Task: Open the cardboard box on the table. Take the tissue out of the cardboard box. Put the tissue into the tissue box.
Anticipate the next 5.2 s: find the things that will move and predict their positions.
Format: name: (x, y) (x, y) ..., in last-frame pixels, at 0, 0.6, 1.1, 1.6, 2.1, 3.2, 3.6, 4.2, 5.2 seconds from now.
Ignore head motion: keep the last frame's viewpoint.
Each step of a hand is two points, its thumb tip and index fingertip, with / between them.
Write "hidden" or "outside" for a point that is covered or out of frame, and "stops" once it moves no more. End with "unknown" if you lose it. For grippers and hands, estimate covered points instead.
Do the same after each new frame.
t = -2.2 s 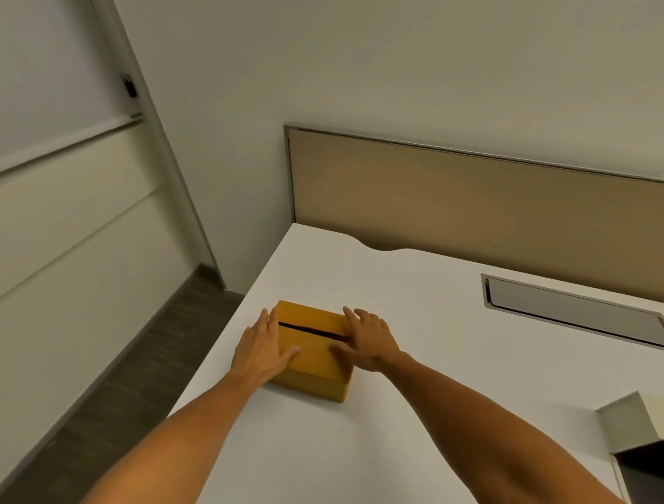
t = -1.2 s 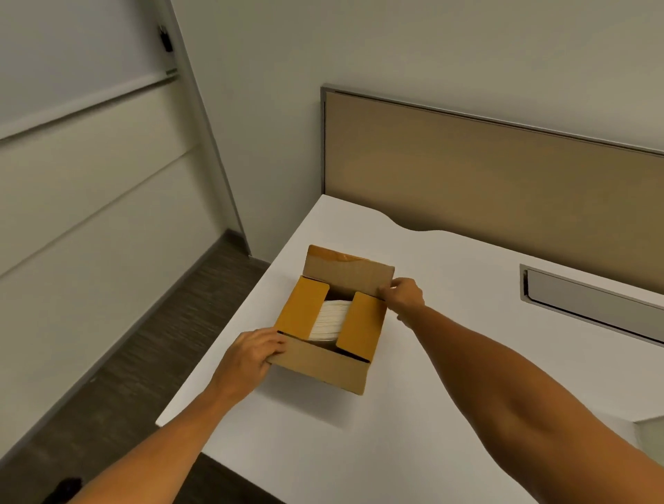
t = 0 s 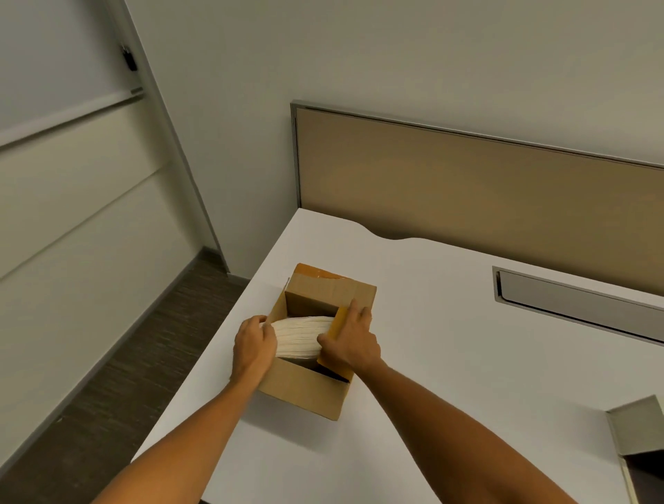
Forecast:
stack of white tissues: (304, 338) (304, 338) (304, 338) (304, 338) (312, 331) (339, 304) (423, 364) outside outside
left hand: (271, 326)/(264, 319) (244, 340)/(225, 339) (280, 334)/(274, 309) (310, 365)/(312, 304) (292, 361)/(303, 326) (312, 287)/(299, 279) (393, 344)/(372, 327) (535, 446)/(508, 444) (662, 478)/(643, 485)
right hand: (316, 336)/(353, 300) (382, 346)/(404, 337) (370, 338)/(385, 314) (321, 362)/(317, 304) (337, 352)/(336, 325) (374, 297)/(373, 294) (442, 360)/(437, 362) (606, 482)/(590, 482) outside

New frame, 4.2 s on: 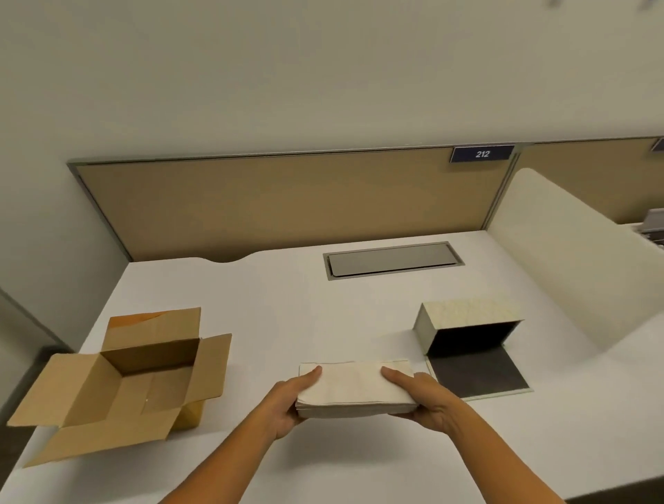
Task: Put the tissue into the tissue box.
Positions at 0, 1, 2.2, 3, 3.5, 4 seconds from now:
stack of white tissues: (356, 389) (464, 369) (465, 359) stops
cream patterned tissue box: (469, 335) (469, 335) (469, 335) (469, 335) (451, 324) (459, 334)
left hand: (325, 374)/(322, 383) (435, 354)/(430, 365) (441, 343)/(436, 354) (425, 343)/(411, 349) (432, 313)/(416, 300) (439, 327)/(428, 310)
right hand: (377, 373)/(387, 380) (492, 349)/(497, 360) (501, 342)/(500, 347) (515, 342)/(508, 340) (501, 302)/(497, 289) (512, 320)/(508, 301)

